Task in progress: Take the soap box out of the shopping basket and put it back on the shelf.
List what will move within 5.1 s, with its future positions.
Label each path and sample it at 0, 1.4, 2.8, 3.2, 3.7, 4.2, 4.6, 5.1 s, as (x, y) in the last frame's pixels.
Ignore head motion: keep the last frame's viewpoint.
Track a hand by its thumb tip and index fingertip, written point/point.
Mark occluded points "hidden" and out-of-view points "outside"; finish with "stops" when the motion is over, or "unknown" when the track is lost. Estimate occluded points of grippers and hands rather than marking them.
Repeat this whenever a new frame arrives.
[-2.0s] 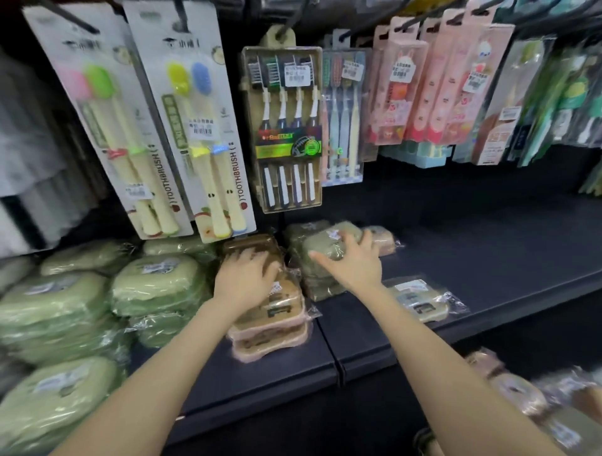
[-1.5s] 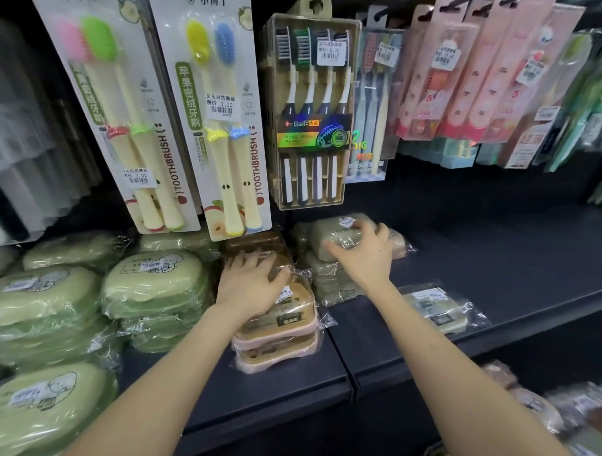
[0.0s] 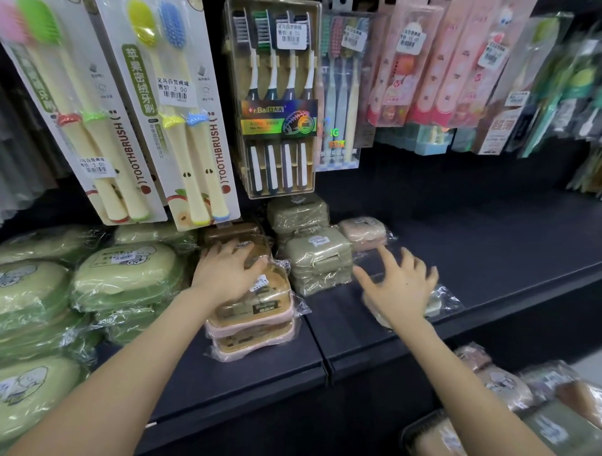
grey-green soap box with clear lid: (428, 302) (232, 388) (428, 247) (407, 222) (416, 222) stops
green wrapped soap box: (560, 431) (560, 431) (560, 431) (560, 431) (560, 431) (560, 431) (589, 447) (571, 430)
left hand: (263, 256)/(252, 240) (188, 387)/(175, 363) (378, 236)/(376, 218) (373, 237)/(368, 224) (390, 236)/(381, 224) (482, 376)/(469, 363) outside/(547, 406) outside/(523, 386)
right hand: (354, 265)/(377, 253) (198, 447)/(246, 333) (417, 247)/(440, 234) (401, 222)/(415, 210) (427, 244)/(442, 231) outside outside outside

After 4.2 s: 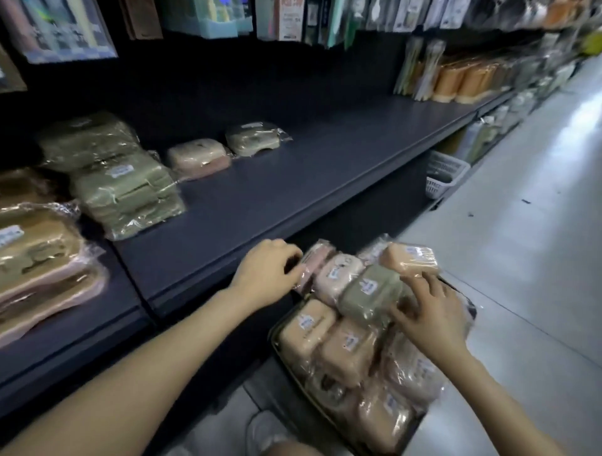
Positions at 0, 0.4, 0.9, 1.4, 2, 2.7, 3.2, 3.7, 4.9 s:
green wrapped soap box: (371, 294) (381, 289) (367, 282) (253, 206) (125, 157) (113, 151) (118, 152) stops
pink and cream soap box: hidden (437, 299) (439, 297) (365, 218) (215, 147) (188, 136) (194, 139) stops
peach rabbit soap box: (348, 351) (348, 351) (348, 351) (348, 351) (348, 351) (348, 351) (348, 351) (348, 351) (324, 236)
pink and cream soap box: (414, 369) (414, 369) (414, 369) (414, 369) (414, 369) (414, 369) (414, 369) (414, 369) (395, 256)
left hand: (305, 263)/(300, 256) (398, 317)/(367, 270) (368, 303)/(348, 260) (251, 244)/(231, 192) (127, 182)/(118, 139) (108, 176)/(108, 141) (110, 168)/(102, 132) (321, 287)/(312, 276) (332, 267)/(318, 219)
right hand: (384, 308)/(401, 286) (423, 307)/(460, 291) (431, 296)/(453, 289) (350, 231)/(380, 206) (205, 158)/(234, 135) (185, 124)/(202, 116) (248, 200)/(262, 194) (374, 346)/(396, 323) (388, 240)/(417, 220)

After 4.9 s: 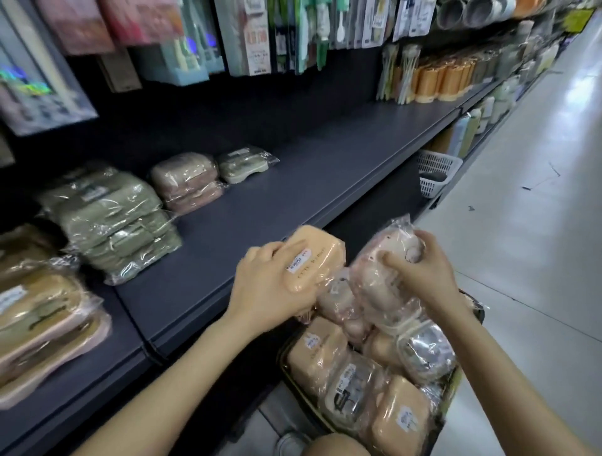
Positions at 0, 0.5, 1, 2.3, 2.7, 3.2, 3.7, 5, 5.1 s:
peach rabbit soap box: (311, 259) (239, 238) (228, 239) (219, 244) (219, 244) (271, 213) (312, 157) (284, 145) (284, 145)
pink and cream soap box: (386, 268) (298, 206) (287, 208) (174, 158) stops
left hand: (319, 290)/(305, 242) (242, 258)/(237, 220) (211, 245)/(204, 230) (120, 195)/(104, 177) (119, 192)/(102, 175) (201, 185)/(195, 181) (279, 199)/(275, 186) (294, 235)/(290, 223) (309, 254)/(304, 244)
right hand: (375, 254)/(403, 230) (277, 184)/(306, 164) (286, 230)/(282, 189) (173, 163)/(183, 147) (181, 182)/(201, 169) (253, 229)/(265, 199) (310, 164)/(318, 150) (368, 245)/(373, 232) (397, 281)/(414, 264)

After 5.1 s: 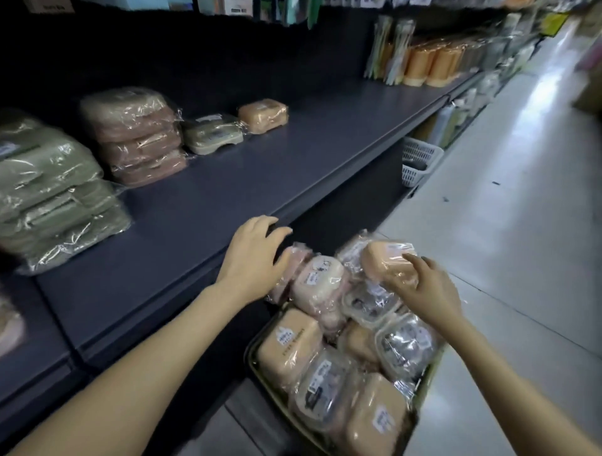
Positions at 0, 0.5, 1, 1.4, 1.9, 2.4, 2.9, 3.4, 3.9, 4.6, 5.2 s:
pink and cream soap box: (292, 266) (292, 266) (302, 268) (303, 269) (336, 271) (342, 285) (265, 202) (235, 180) (242, 163) (242, 159) (227, 160)
peach rabbit soap box: (388, 262) (386, 255) (377, 260) (377, 264) (409, 256) (414, 275) (366, 184) (295, 147) (268, 94) (254, 99) (260, 97)
left hand: (289, 244)/(284, 232) (302, 276)/(286, 251) (304, 276)/(283, 263) (306, 278)/(285, 263) (335, 285)/(325, 254) (347, 312)/(333, 259) (281, 231)/(247, 167) (249, 192)/(224, 158) (249, 171)/(233, 157) (248, 168)/(234, 152) (213, 180)/(208, 168)
right hand: (384, 277)/(401, 258) (364, 258)/(407, 237) (361, 266)/(393, 247) (355, 268)/(386, 247) (387, 262)/(424, 239) (395, 280)/(425, 253) (344, 191)/(385, 160) (281, 151)/(306, 123) (257, 105)/(287, 89) (250, 101)/(260, 90) (211, 167)/(235, 139)

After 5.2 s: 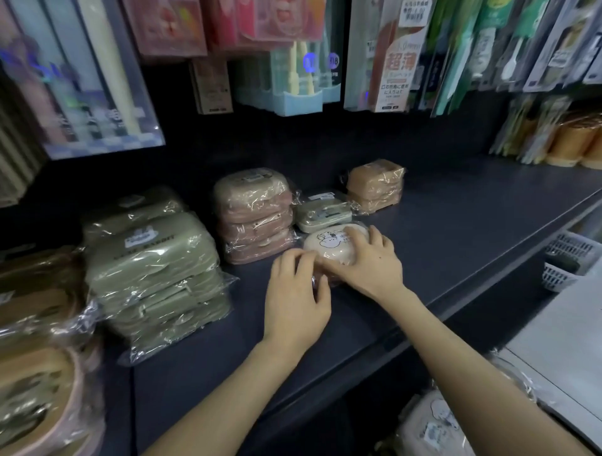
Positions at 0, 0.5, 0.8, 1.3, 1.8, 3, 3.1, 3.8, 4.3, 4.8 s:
pink and cream soap box: (335, 247) (281, 276) (268, 268) (274, 271) stops
peach rabbit soap box: outside outside outside outside outside outside outside (330, 334) (375, 289) (388, 264)
peach rabbit soap box: outside outside outside outside outside outside outside (416, 292) (443, 270) (409, 212)
left hand: (322, 279)/(316, 260) (270, 364)/(267, 337) (256, 359)/(248, 349) (261, 348)/(257, 320) outside outside outside (335, 384)/(313, 316) (374, 314)/(357, 285) (391, 284)/(381, 260)
right hand: (319, 256)/(347, 224) (269, 288)/(296, 243) (248, 281)/(281, 240) (363, 318)/(392, 291) outside outside outside (401, 262)/(444, 248) (452, 294)/(437, 252) (391, 219)/(417, 206)

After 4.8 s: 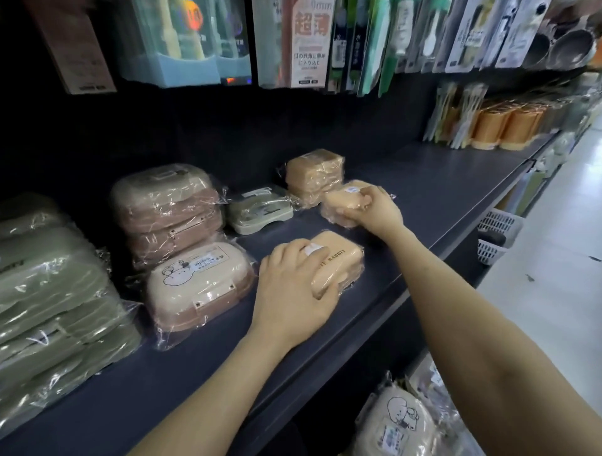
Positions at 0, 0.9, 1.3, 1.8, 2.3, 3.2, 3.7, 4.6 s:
peach rabbit soap box: (329, 260) (321, 266) (389, 243) (366, 184) (350, 181) (360, 181) stops
pink and cream soap box: (396, 425) (396, 425) (396, 425) (396, 425) (396, 425) (396, 425) (397, 429) (376, 407)
left hand: (333, 282)/(323, 256) (291, 254)/(287, 235) (324, 267)/(311, 249) (332, 265)/(316, 242) (333, 263)/(316, 242) (330, 264)/(313, 248) outside/(394, 422) outside/(393, 408)
right hand: (333, 211)/(358, 195) (307, 281)/(330, 237) (367, 254)/(389, 226) (352, 200)/(378, 172) (340, 190)/(360, 164) (397, 240)/(421, 211) outside outside/(507, 423)

